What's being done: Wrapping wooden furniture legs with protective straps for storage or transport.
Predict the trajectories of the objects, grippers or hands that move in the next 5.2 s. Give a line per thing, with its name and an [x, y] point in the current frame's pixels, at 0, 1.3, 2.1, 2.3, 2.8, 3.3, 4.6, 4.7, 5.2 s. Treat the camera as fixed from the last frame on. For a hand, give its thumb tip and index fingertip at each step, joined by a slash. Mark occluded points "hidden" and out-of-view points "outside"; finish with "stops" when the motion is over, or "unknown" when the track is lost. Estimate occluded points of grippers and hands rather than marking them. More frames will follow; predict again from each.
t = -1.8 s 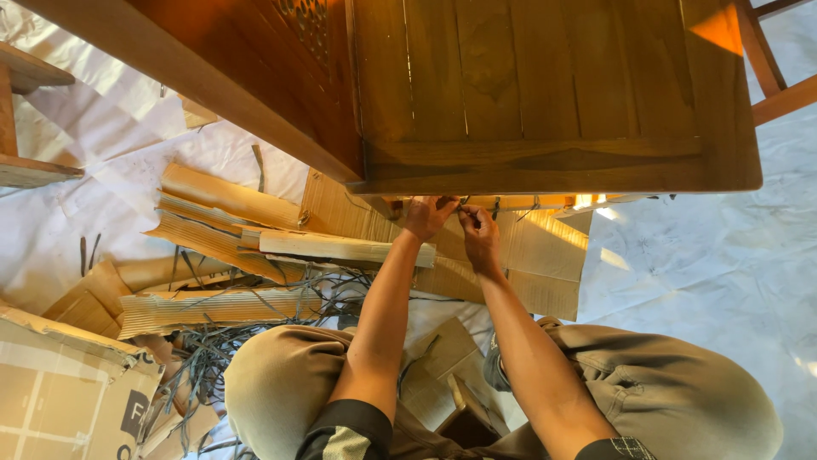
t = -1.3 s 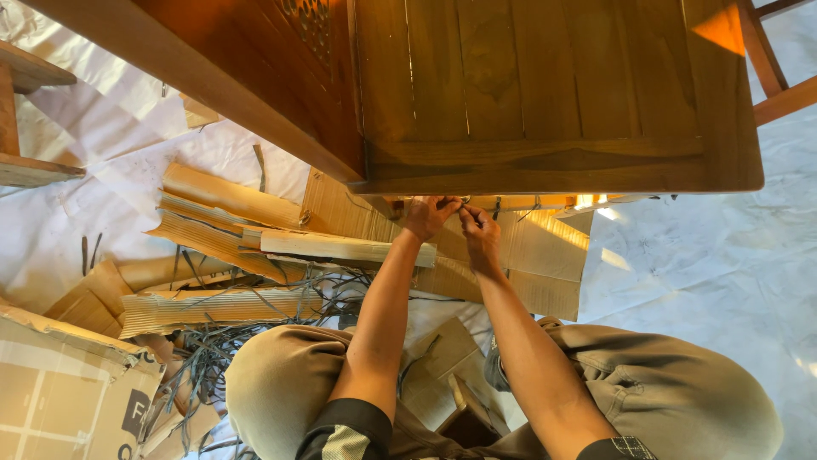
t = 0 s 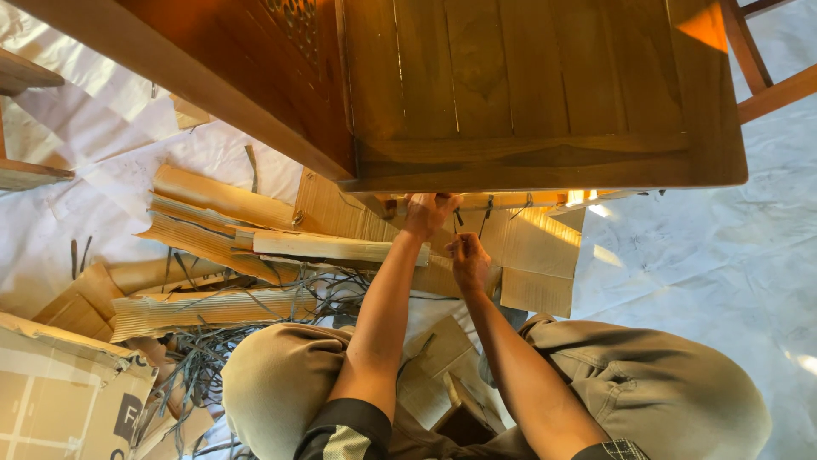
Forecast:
thin black strap: hidden [394, 295] [387, 291] [376, 279] [377, 258] [416, 266] [425, 228] [425, 228] [412, 217]
left hand: [459, 201]/[447, 198] [379, 290]/[374, 284] [365, 285]/[358, 273] [368, 270]/[364, 265] [381, 250]/[374, 241] [405, 245]/[398, 229] [417, 212]/[417, 211] [418, 207]/[417, 208] [408, 190]/[411, 192]
right hand: [456, 236]/[455, 240] [414, 291]/[413, 288] [412, 297]/[410, 296] [405, 290]/[404, 291] [383, 264]/[382, 266] [431, 265]/[434, 272] [423, 214]/[419, 212] [423, 214]/[418, 212] [413, 230]/[415, 227]

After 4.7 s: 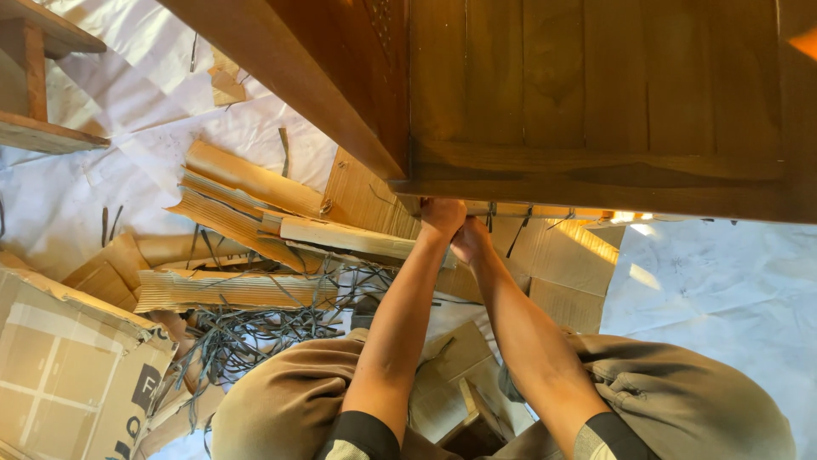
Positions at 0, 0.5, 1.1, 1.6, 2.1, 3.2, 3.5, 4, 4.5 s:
thin black strap: [458, 224] [450, 212] [447, 198] [454, 194] [459, 204] [461, 202] [461, 199] [455, 207] [448, 210]
left hand: [453, 202]/[451, 203] [451, 183]/[453, 186] [445, 202]/[444, 203] [452, 213]/[450, 209] [458, 205]/[454, 203] [462, 202]/[457, 206] [464, 201]/[461, 203] [456, 224]/[454, 219] [448, 224]/[447, 222]
right hand: [457, 210]/[452, 207] [447, 225]/[449, 222] [447, 203]/[448, 210] [455, 180]/[451, 189] [468, 206]/[462, 218] [452, 216]/[450, 211] [454, 210]/[450, 213] [455, 223]/[452, 223] [448, 235]/[444, 237]

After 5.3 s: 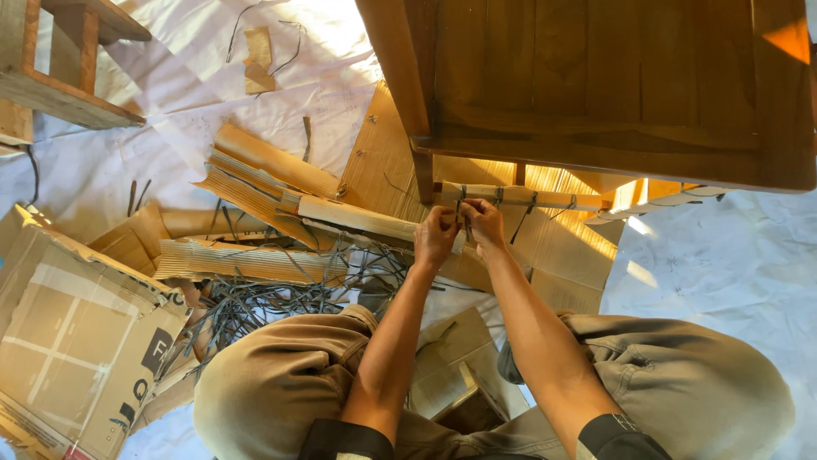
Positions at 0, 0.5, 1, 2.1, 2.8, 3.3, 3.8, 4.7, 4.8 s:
left hand: [459, 225]/[454, 215] [465, 200]/[464, 201] [459, 201]/[464, 195] [460, 199]/[464, 201] [457, 207]/[458, 208] [460, 209]/[459, 207] [457, 198]/[456, 201] [458, 191]/[455, 196] [456, 191]/[455, 197]
right hand: [461, 203]/[462, 201] [464, 205]/[462, 200] [465, 203]/[464, 203] [468, 202]/[470, 202] [466, 208]/[464, 208] [468, 205]/[462, 205] [464, 209]/[466, 209] [461, 223]/[466, 224] [462, 224]/[464, 223]

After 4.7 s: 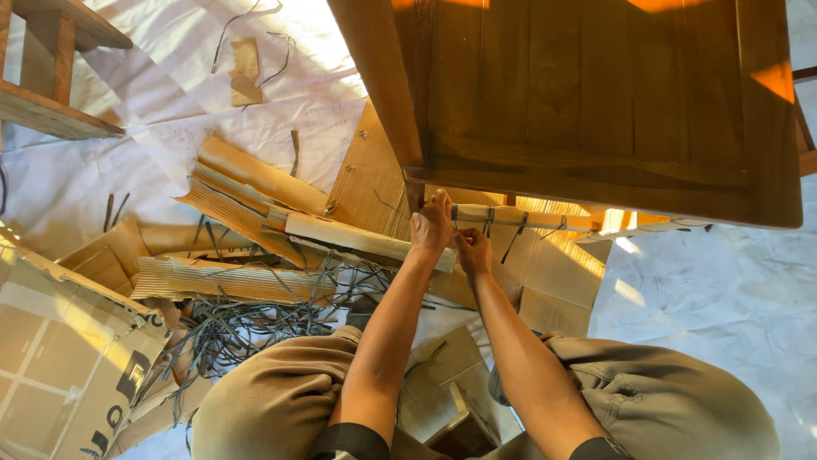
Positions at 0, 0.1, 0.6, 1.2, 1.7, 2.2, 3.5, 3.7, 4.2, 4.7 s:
left hand: [450, 202]/[447, 208] [448, 203]/[447, 208] [447, 200]/[447, 206] [448, 211]/[447, 212] [454, 213]/[453, 211] [440, 217]/[455, 207] [448, 210]/[450, 208] stops
right hand: [453, 233]/[457, 234] [453, 234]/[456, 233] [456, 240]/[457, 237] [463, 221]/[463, 217] [450, 216]/[451, 208] [455, 214]/[454, 209] [447, 209]/[448, 205] [447, 210]/[450, 205] stops

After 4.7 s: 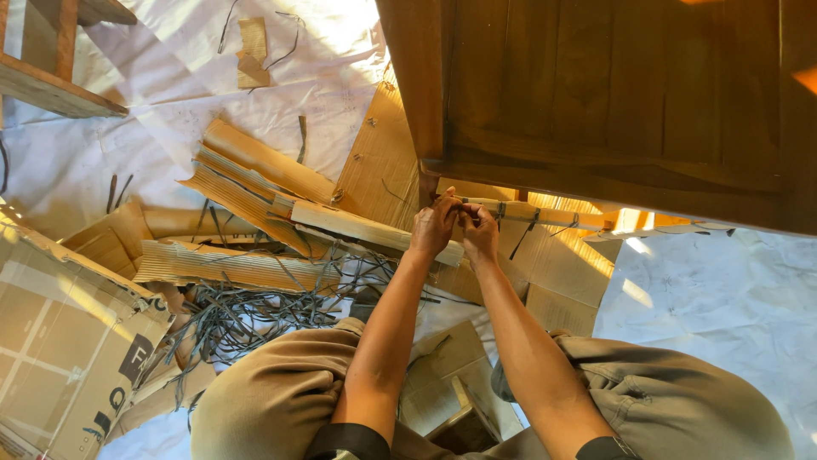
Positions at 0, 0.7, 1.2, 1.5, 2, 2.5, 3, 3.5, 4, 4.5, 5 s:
wooden chair: [608, 89] [608, 89] [608, 89] [608, 89] [608, 89] [608, 89] [608, 89] [608, 89] [608, 89] [612, 89] [634, 88]
pale folded cardboard strip: [377, 233] [377, 233] [377, 233] [377, 233] [370, 234] [334, 248] [318, 249] [323, 271] stops
thin black strap: [462, 207] [464, 210] [464, 212] [464, 214] [464, 232] stops
left hand: [456, 211]/[460, 206] [456, 207]/[456, 204] [457, 204]/[457, 205] [458, 204]/[458, 205] [440, 242]/[450, 222] [417, 275]/[411, 267] [399, 284]/[391, 280] [388, 154]/[394, 143] [413, 162]/[417, 157] [404, 282]/[396, 269] [350, 236]/[325, 224]
right hand: [462, 210]/[461, 205] [464, 218]/[468, 216] [464, 231]/[467, 230] [464, 237]/[467, 238] [448, 262]/[454, 242] [419, 307]/[414, 297] [442, 294]/[438, 286] [593, 196]/[574, 193] [672, 199]/[651, 187] [609, 178]/[637, 195] [642, 186]/[643, 174]

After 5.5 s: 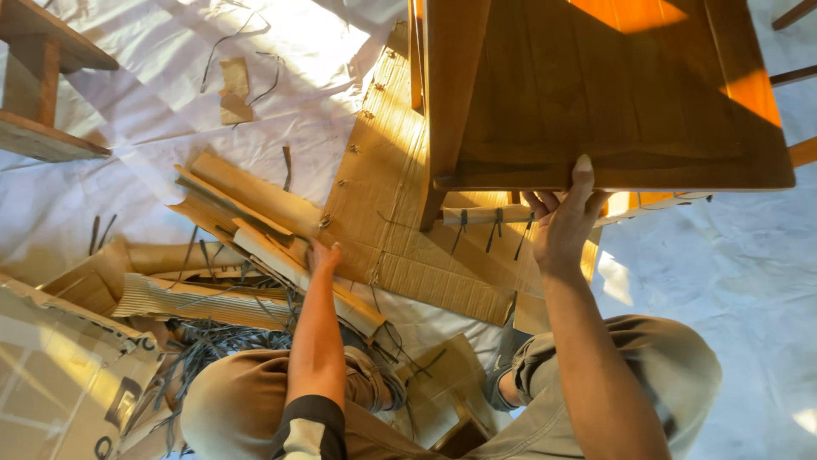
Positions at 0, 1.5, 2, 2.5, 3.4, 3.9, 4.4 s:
wooden chair: [594, 96] [588, 107] [562, 125] [535, 89] stops
large flat cardboard sheet: [466, 192] [473, 218] [471, 241] [473, 225] [456, 221] stops
pale folded cardboard strip: [306, 277] [306, 277] [306, 277] [306, 277] [287, 308] [247, 321] [248, 311]
left hand: [337, 243]/[308, 234] [400, 306]/[399, 310] [399, 334]/[398, 339] [397, 332]/[391, 329] [375, 343]/[371, 334] [374, 338]/[364, 327] [360, 336]/[347, 329]
right hand: [586, 158]/[606, 165] [676, 145]/[637, 136] [657, 167]/[607, 155] [558, 240]/[524, 240] [377, 345]/[367, 331] [359, 322]/[350, 308] [351, 323]/[345, 309]

